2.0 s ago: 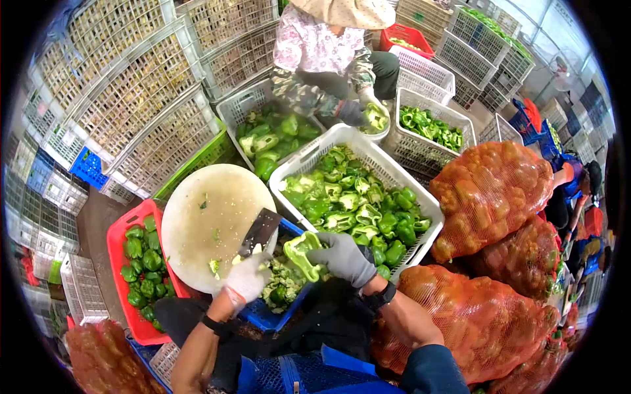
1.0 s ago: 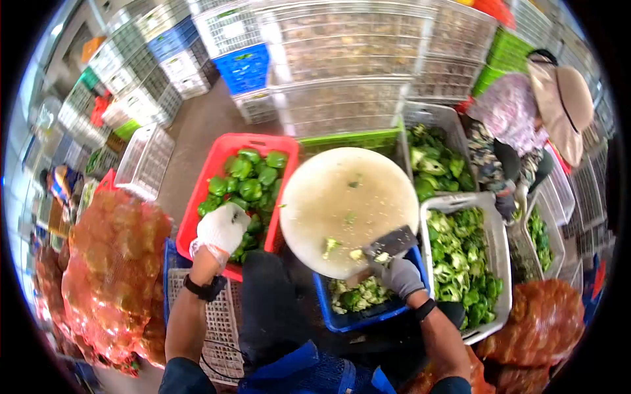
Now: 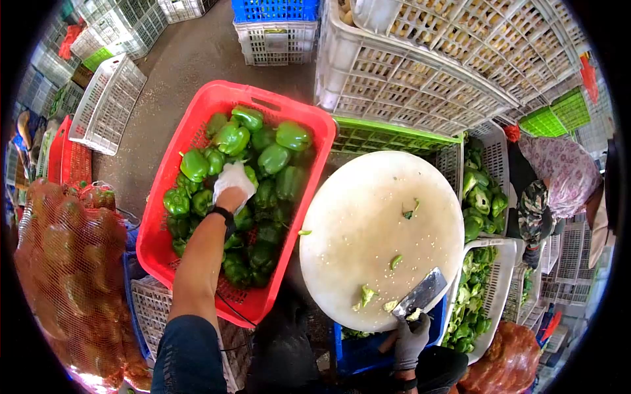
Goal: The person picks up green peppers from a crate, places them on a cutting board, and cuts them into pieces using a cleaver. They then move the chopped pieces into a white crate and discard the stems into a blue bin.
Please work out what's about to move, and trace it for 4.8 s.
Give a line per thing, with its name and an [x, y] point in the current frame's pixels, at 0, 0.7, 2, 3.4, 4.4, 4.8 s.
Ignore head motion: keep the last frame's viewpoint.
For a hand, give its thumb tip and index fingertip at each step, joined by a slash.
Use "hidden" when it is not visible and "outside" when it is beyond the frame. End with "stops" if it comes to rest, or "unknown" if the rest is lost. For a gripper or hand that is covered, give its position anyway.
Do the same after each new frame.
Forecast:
steel cleaver: [420, 295] [447, 315] [395, 266] [421, 271] [364, 268] [403, 270]
green bell pepper: [246, 177] [366, 262] [385, 272] [435, 227] stops
green bell pepper: hidden hidden hidden [271, 194] [355, 274] [399, 238]
left hand: [247, 182]/[238, 171] [386, 282]/[363, 255] [407, 296]/[388, 278] [271, 188]/[263, 187] [354, 282]/[343, 257] [348, 231]/[341, 208]
right hand: [400, 319]/[418, 313] [431, 344]/[427, 342] [388, 299]/[391, 297] [408, 299]/[409, 302] [369, 304]/[373, 305] [397, 300]/[399, 298]

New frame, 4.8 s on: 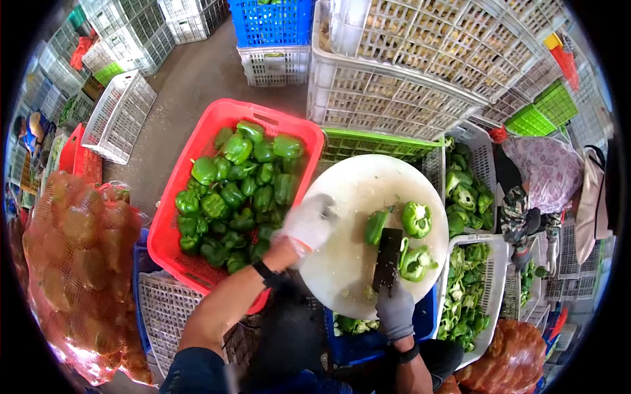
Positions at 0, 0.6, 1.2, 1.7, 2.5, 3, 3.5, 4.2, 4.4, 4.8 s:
steel cleaver: [387, 258] [384, 258] [396, 272] [377, 259] [355, 268] [457, 292] [396, 242] [394, 239] [392, 239] [384, 275]
green bell pepper: [376, 227] [376, 227] [376, 227] [376, 227] [399, 216] hidden hidden hidden hidden hidden
green bell pepper: hidden [284, 179] [358, 254] [358, 251] [365, 235] hidden hidden hidden hidden hidden
green bell pepper: hidden hidden hidden hidden hidden hidden [299, 147] [310, 155] [356, 221] [381, 269]
left hand: [333, 219]/[327, 201] [280, 200]/[278, 173] [347, 273]/[346, 233] [349, 271]/[345, 236] [388, 225]/[380, 189] [492, 257]/[485, 240] [296, 173]/[290, 158] [302, 171]/[290, 153] [340, 216]/[329, 205] [366, 249]/[346, 239]
right hand: [384, 287]/[386, 285] [381, 287]/[385, 291] [391, 307]/[396, 314] [377, 292]/[382, 296] [357, 290]/[357, 295] [447, 309]/[449, 314] [381, 273]/[378, 272] [380, 267]/[381, 261] [383, 264]/[381, 267] [379, 306]/[384, 312]

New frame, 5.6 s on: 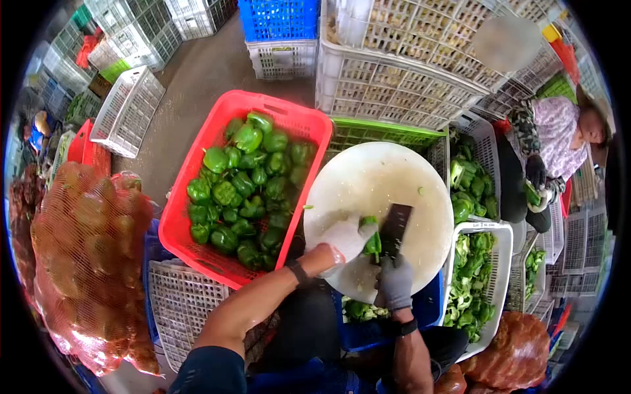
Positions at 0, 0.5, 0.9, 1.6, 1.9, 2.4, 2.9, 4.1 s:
steel cleaver: [393, 231] [410, 242] [408, 241] [375, 245] [363, 235] [390, 254] [386, 263] [363, 243]
green bell pepper: [371, 237] [413, 242] stops
green bell pepper: hidden hidden [281, 190] [353, 236] [348, 238] [369, 228] [391, 213] [391, 213]
left hand: [371, 224]/[357, 221] [290, 186]/[273, 179] [280, 177]/[275, 178] [353, 234]/[341, 231] [349, 238]/[341, 234] [373, 226]/[359, 221] [224, 167]/[213, 147] [345, 255]/[345, 217]
right hand: [383, 261]/[381, 264] [396, 264]/[395, 260] [394, 263]/[391, 261] [377, 278]/[384, 281] [369, 268]/[372, 272] [382, 278]/[384, 278] [380, 290]/[384, 297] [365, 275]/[370, 282]

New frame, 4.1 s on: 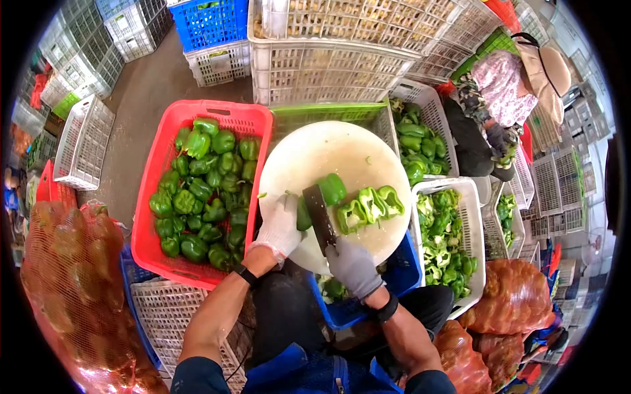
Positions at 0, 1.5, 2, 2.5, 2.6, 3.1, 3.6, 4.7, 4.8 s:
steel cleaver: [319, 218] [338, 226] [337, 225] [322, 233] [314, 231] [292, 214] [307, 225] [330, 224] [328, 223]
green bell pepper: [331, 189] [331, 189] [331, 189] [331, 189] [331, 189] [331, 189] [357, 184] hidden hidden
green bell pepper: [305, 212] [317, 204] [317, 204] [317, 204] [317, 204] [317, 204] [317, 204] hidden hidden
green bell pepper: hidden hidden [225, 201] [293, 222] [292, 222] [279, 221] [313, 209] hidden hidden
left hand: [306, 233]/[297, 197] [254, 211]/[232, 210] [232, 214]/[209, 193] [292, 242]/[282, 203] [291, 242]/[281, 204] [287, 237]/[271, 208] [356, 191]/[350, 172] [209, 193]/[198, 184] [201, 217]/[192, 206]
right hand: [328, 248]/[335, 254] [337, 251]/[342, 258] [336, 251]/[342, 257] [332, 264]/[342, 270] [327, 262]/[336, 267] [300, 244]/[306, 245] [319, 256]/[318, 257] [330, 253]/[329, 259] [326, 250]/[325, 256]

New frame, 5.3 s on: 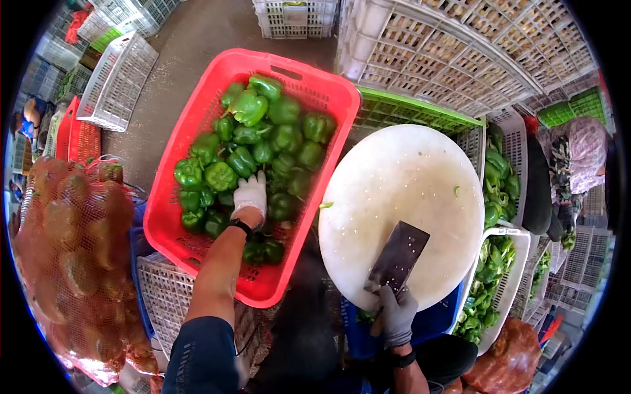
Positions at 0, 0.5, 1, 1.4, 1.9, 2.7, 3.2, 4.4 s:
steel cleaver: [398, 256] [397, 257] [431, 280] [415, 284] [410, 264] [423, 259] [427, 262] [390, 251]
green bell pepper: hidden [261, 196] [390, 269] [395, 267] [390, 252] [447, 239] stops
green pepper half: hidden hidden hidden hidden [435, 270] [466, 270] stops
green bell pepper: hidden hidden hidden hidden hidden hidden [282, 217] [364, 242]
left hand: [257, 195]/[259, 173] [268, 214]/[245, 181] [392, 271]/[377, 234] [400, 273]/[384, 241] [393, 255]/[386, 230] [283, 224]/[280, 195] [292, 255]/[268, 196] [374, 271]/[361, 241]
right hand: [386, 288]/[383, 288] [386, 289]/[382, 291] [416, 313]/[412, 315] [407, 316]/[407, 320] [404, 294]/[404, 296] [413, 286]/[412, 292] [416, 289]/[411, 293] [387, 282]/[389, 284]

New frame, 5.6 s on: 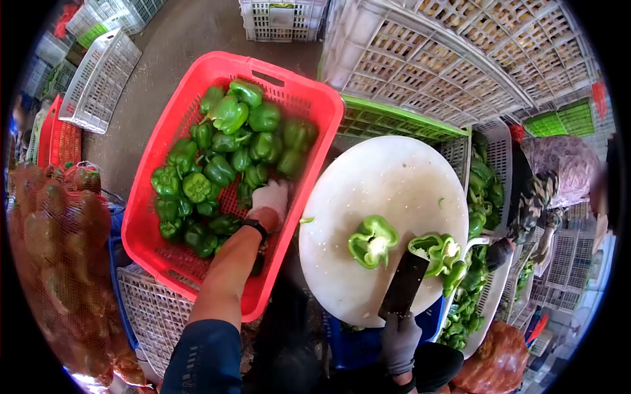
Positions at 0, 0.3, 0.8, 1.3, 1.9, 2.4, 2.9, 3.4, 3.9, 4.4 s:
steel cleaver: [404, 284] [404, 284] [404, 285] [406, 292] [355, 284] [395, 293] [394, 291] [396, 293] [361, 298] [332, 263]
green bell pepper: hidden hidden [255, 229] [336, 273] [336, 271] [373, 267] stops
green bell pepper: hidden hidden hidden hidden hidden hidden hidden [285, 280] [330, 262] [332, 265]
left hand: [279, 209]/[279, 188] [262, 241]/[263, 227] [249, 233]/[252, 218] [338, 270]/[323, 264] [339, 278]/[329, 262] [263, 236]/[261, 229] [236, 267]/[233, 261] [285, 276]/[286, 268] [322, 247]/[311, 240] [321, 245]/[314, 242]
right hand: [393, 314]/[394, 319] [393, 315]/[393, 319] [395, 314]/[394, 318] [394, 318]/[394, 322] [350, 312]/[355, 313] [388, 320]/[392, 324] [386, 320]/[390, 324] [388, 321]/[392, 327] [361, 331]/[369, 334] [339, 296]/[345, 299]

